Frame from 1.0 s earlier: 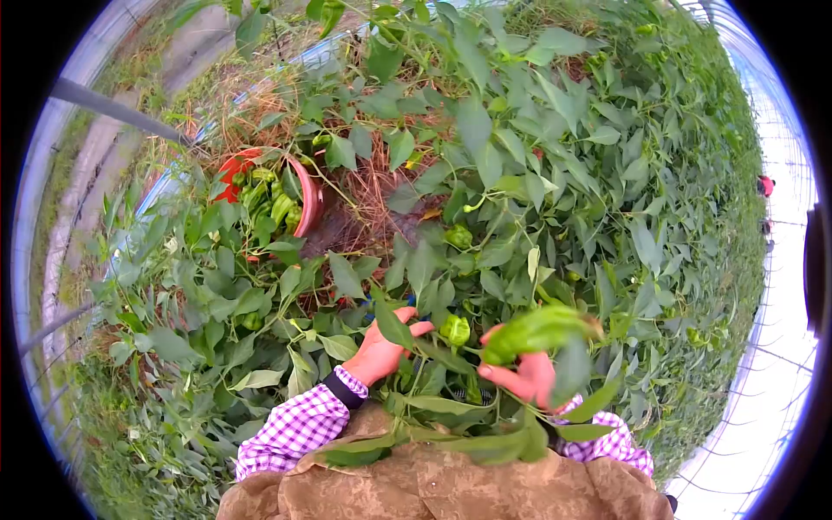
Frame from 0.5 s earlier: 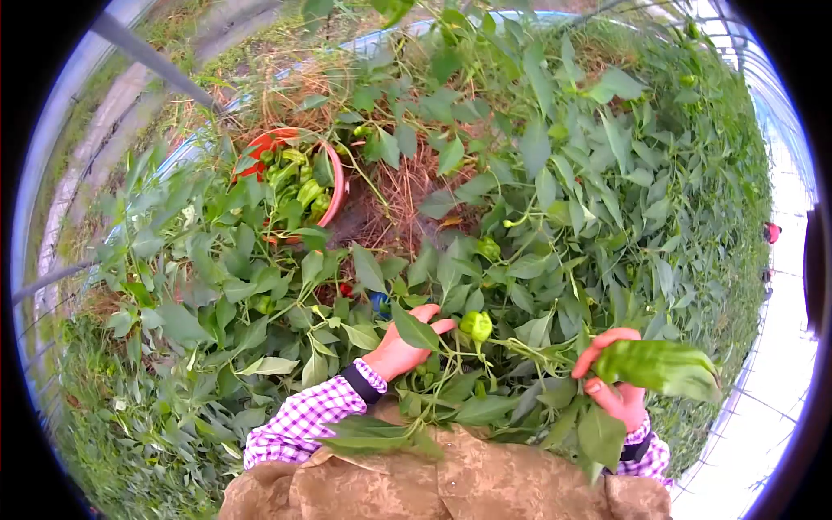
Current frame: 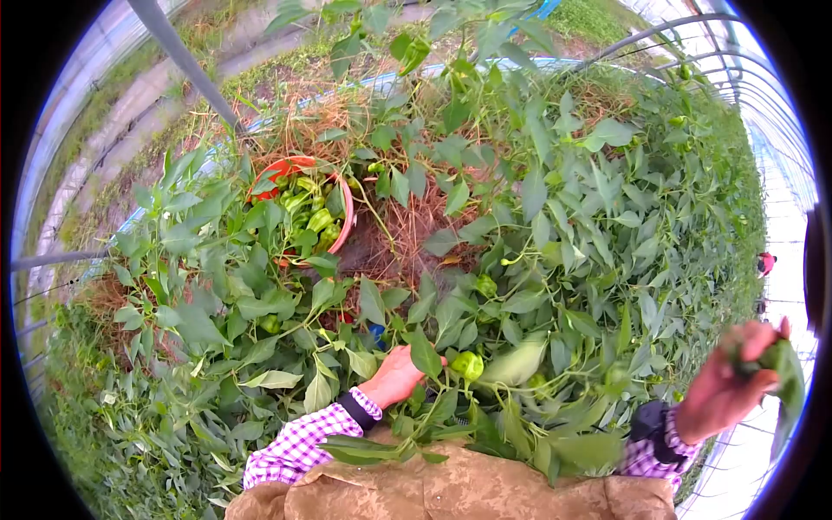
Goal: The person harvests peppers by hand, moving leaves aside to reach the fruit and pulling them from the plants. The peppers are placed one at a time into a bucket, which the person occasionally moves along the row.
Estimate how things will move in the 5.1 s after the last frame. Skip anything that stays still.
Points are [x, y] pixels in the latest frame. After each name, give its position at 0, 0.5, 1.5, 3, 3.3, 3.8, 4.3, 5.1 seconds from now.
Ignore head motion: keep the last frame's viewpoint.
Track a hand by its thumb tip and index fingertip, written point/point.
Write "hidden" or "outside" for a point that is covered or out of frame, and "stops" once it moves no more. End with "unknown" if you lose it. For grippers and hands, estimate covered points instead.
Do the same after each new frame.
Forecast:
large light green pepper: hidden hidden hidden hidden hidden hidden [483, 300] [305, 214]
small green pepper: hidden hidden hidden hidden hidden hidden [573, 314] [502, 212]
left hand: [422, 376]/[441, 354] [419, 374]/[441, 357] [432, 376]/[450, 359] [549, 325]/[547, 331] [538, 315]/[531, 322] [540, 298]/[529, 298] [488, 247]/[483, 255] [265, 304]/[265, 298]
right hand: [768, 391]/[770, 333] [618, 213]/[630, 199] [504, 322]/[494, 305] [574, 313]/[567, 309] [538, 292]/[531, 291] [543, 293]/[538, 291] [560, 284]/[553, 279] [497, 155]/[489, 126]

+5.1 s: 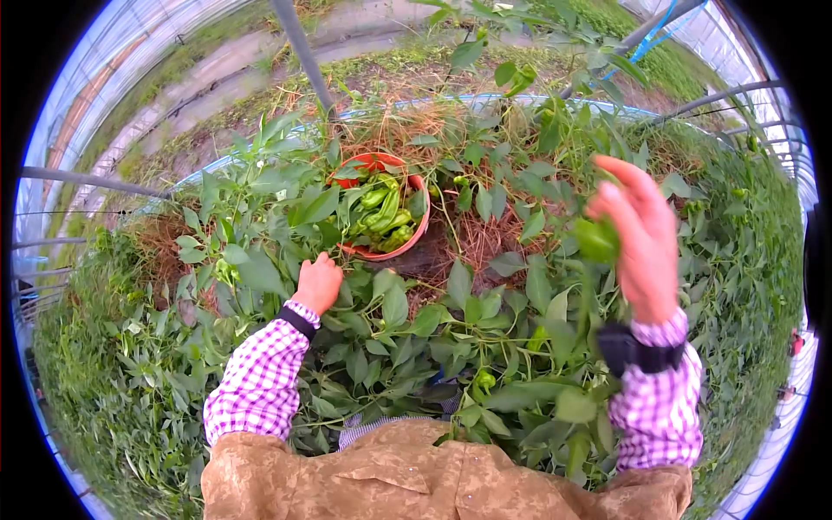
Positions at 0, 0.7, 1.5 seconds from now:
left hand: [329, 282]/[331, 277] [333, 290]/[342, 278] [576, 276]/[580, 277]
right hand: [602, 190]/[596, 165] [657, 300]/[647, 304] [601, 257]/[603, 249]

